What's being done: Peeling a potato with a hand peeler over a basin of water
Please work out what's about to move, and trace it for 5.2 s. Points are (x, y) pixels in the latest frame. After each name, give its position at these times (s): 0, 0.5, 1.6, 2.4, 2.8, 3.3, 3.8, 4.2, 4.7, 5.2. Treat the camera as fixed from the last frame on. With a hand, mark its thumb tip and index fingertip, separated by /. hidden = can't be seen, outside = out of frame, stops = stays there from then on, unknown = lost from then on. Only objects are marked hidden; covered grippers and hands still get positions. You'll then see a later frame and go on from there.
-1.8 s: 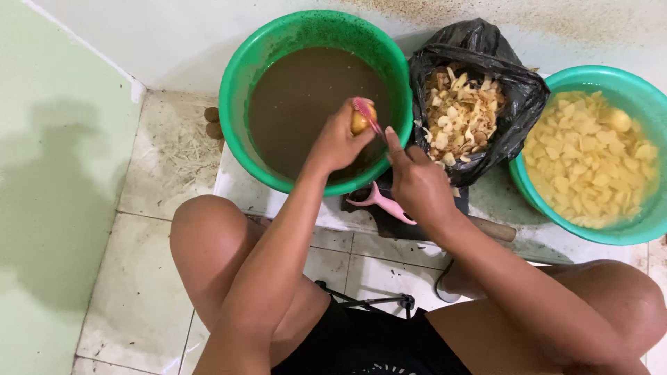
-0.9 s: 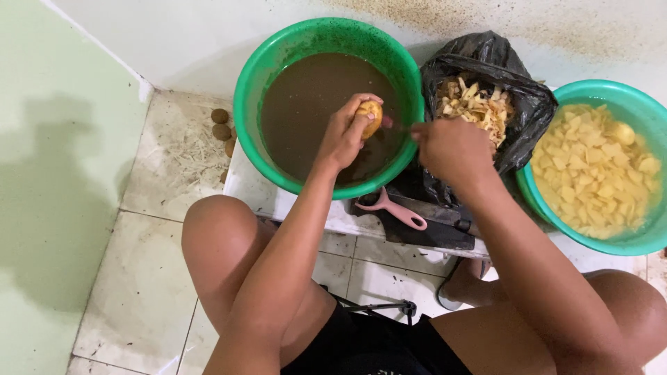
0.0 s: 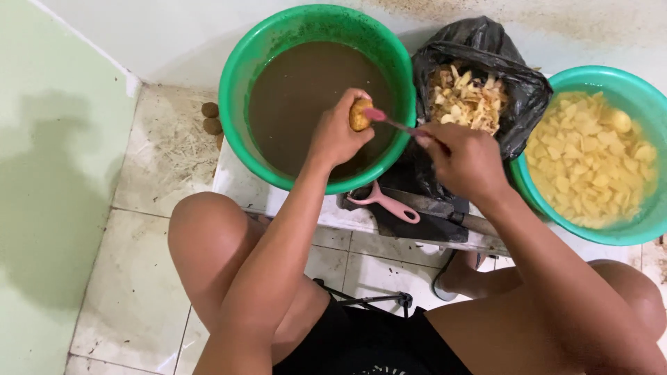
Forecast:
small yellow-brown potato: (361, 115) (362, 117) (363, 118) (360, 120) (363, 123) (357, 110) (352, 94) (353, 101) (358, 113) (361, 115)
pink toothbrush: (401, 127) (388, 129) (390, 127) (392, 124) (389, 126) (396, 108) (379, 136) (405, 121) (386, 129) (390, 126)
left hand: (371, 131)/(368, 99) (370, 138)/(375, 103) (368, 137)/(375, 104) (367, 133)/(368, 106) (369, 137)/(360, 117) (374, 122)/(357, 99) (363, 97)/(349, 72) (372, 116)/(357, 82) (375, 124)/(367, 97) (376, 129)/(367, 100)
right hand: (420, 141)/(418, 130) (406, 136)/(401, 128) (408, 140)/(405, 129) (409, 136)/(406, 125) (403, 144)/(402, 135) (410, 132)/(406, 127) (398, 122)/(400, 135) (427, 132)/(429, 136) (409, 149)/(402, 139) (408, 153)/(407, 141)

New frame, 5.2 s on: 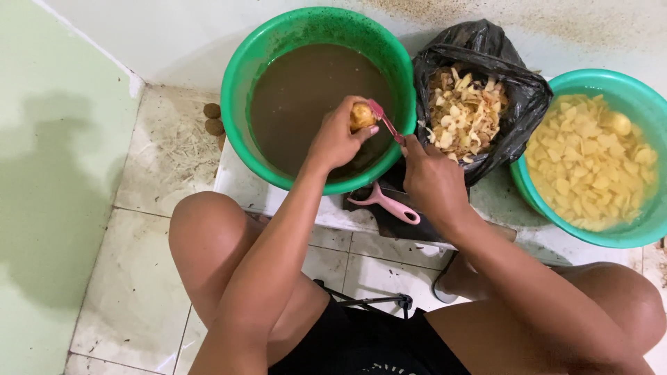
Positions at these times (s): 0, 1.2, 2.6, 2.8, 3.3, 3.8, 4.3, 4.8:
small yellow-brown potato: (362, 117) (370, 110) (368, 113) (362, 105) (357, 97) (361, 108) (367, 117) (362, 111)
pink toothbrush: (391, 127) (399, 124) (396, 123) (399, 118) (374, 149) (402, 123) (380, 137) (368, 137)
left hand: (377, 130)/(368, 101) (388, 130)/(378, 94) (382, 128)/(373, 100) (376, 118)/(368, 92) (371, 111)/(352, 65) (372, 127)/(365, 82) (372, 137)/(368, 96) (367, 130)/(362, 93)
right hand: (408, 155)/(407, 142) (408, 157)/(412, 142) (406, 158)/(412, 141) (410, 149)/(412, 133) (390, 144)/(392, 155) (426, 151)/(421, 136) (400, 186)/(388, 139) (389, 187)/(381, 144)

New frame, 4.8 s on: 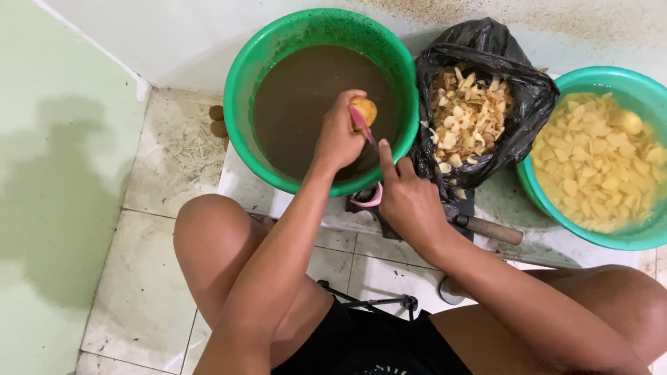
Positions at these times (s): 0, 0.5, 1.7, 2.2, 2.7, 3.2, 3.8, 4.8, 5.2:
small yellow-brown potato: (364, 112) (367, 118) (354, 104) (354, 109) (366, 118) (368, 120) (364, 122) (364, 114) (356, 101)
pink toothbrush: (370, 139) (379, 125) (387, 120) (400, 121) (387, 130) (387, 129) (385, 131) (386, 128) (375, 139)
left hand: (369, 131)/(363, 94) (378, 133)/(370, 95) (375, 119)/(357, 80) (370, 121)/(347, 93) (374, 135)/(363, 104) (368, 137)/(365, 106) (363, 140)/(359, 112) (365, 132)/(360, 102) (369, 114)/(353, 83)
right hand: (391, 188)/(383, 145) (400, 172)/(390, 133) (403, 138)/(396, 130) (420, 139)/(411, 127) (413, 176)/(400, 135) (409, 178)/(398, 140) (407, 179)/(397, 137) (405, 162)/(394, 128) (394, 146)/(394, 154)

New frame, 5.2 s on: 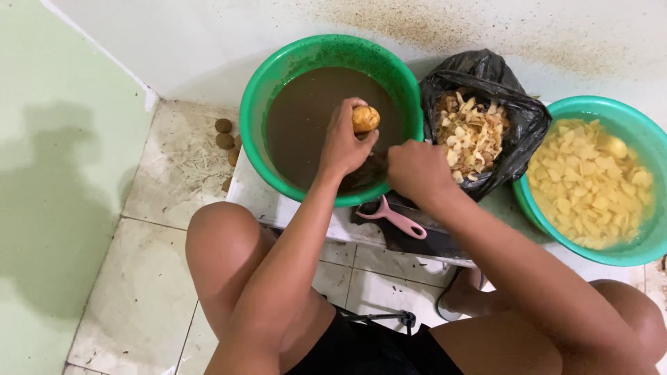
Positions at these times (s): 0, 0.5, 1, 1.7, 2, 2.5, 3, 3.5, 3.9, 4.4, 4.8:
small yellow-brown potato: (365, 119) (373, 132) (373, 135) (368, 132) (373, 132) (369, 132) (367, 131) (367, 131) (367, 130) (365, 128) (352, 120)
pink toothbrush: (381, 155) (399, 139) (394, 145) (392, 146) (395, 141) (392, 146) (388, 146) (388, 145) (387, 145) (387, 141) (385, 133)
left hand: (377, 131)/(363, 102) (385, 145)/(376, 118) (386, 148)/(374, 125) (386, 144)/(371, 119) (386, 146)/(376, 119) (384, 144)/(379, 114) (382, 144)/(378, 115) (382, 143)/(378, 114) (381, 143)/(375, 115) (378, 139)/(371, 112) (365, 129)/(354, 104)
right hand: (400, 162)/(399, 169) (422, 172)/(410, 141) (413, 185)/(403, 150) (413, 189)/(402, 152) (414, 186)/(407, 150) (408, 191)/(401, 153) (406, 194)/(399, 153) (406, 195)/(398, 153) (404, 196)/(395, 153) (403, 189)/(397, 148) (399, 150)/(389, 142)

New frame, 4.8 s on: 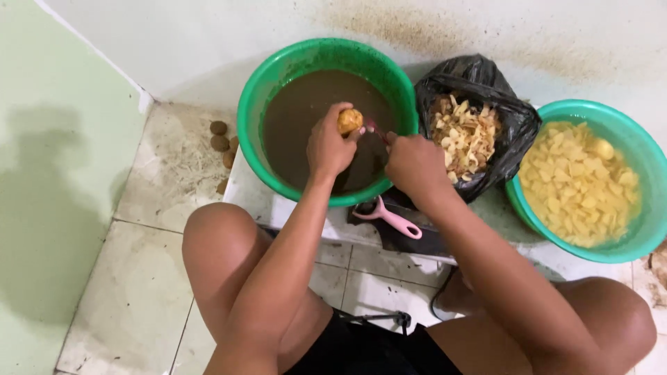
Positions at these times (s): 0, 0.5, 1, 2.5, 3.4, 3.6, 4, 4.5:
small yellow-brown potato: (349, 122) (368, 132) (367, 137) (354, 137) (370, 141) (372, 138) (375, 148) (366, 148)
pink toothbrush: (381, 135) (402, 144) (388, 151) (386, 146) (393, 154) (392, 151) (395, 154) (389, 155)
left hand: (362, 131)/(351, 106) (382, 145)/(372, 118) (382, 147)/(375, 120) (367, 151)/(360, 122) (383, 151)/(376, 126) (381, 152)/(377, 130) (386, 157)/(381, 135) (378, 157)/(370, 134)
right hand: (395, 152)/(385, 144) (430, 178)/(414, 149) (412, 194)/(396, 158) (400, 158)/(397, 157) (420, 184)/(402, 156) (420, 190)/(403, 158) (420, 186)/(404, 156) (412, 193)/(402, 160)

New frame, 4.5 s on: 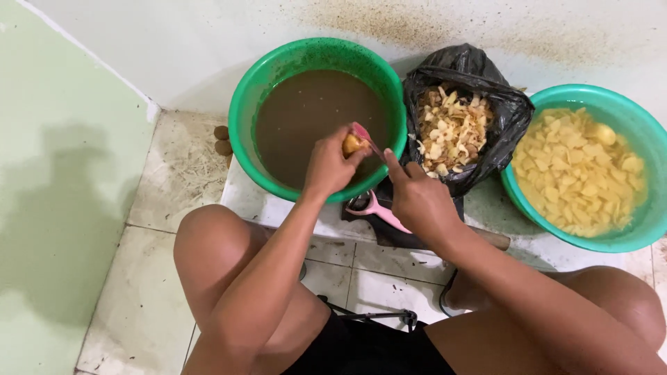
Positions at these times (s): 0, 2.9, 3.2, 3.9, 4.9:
small yellow-brown potato: (354, 144) (315, 107) (320, 113) (321, 113) (343, 132)
pink toothbrush: (376, 149) hidden (301, 186) (361, 145) (358, 141)
left hand: (366, 152)/(358, 129) (336, 110)/(316, 95) (337, 113)/(317, 98) (338, 118)/(316, 101) (360, 142)/(348, 117)

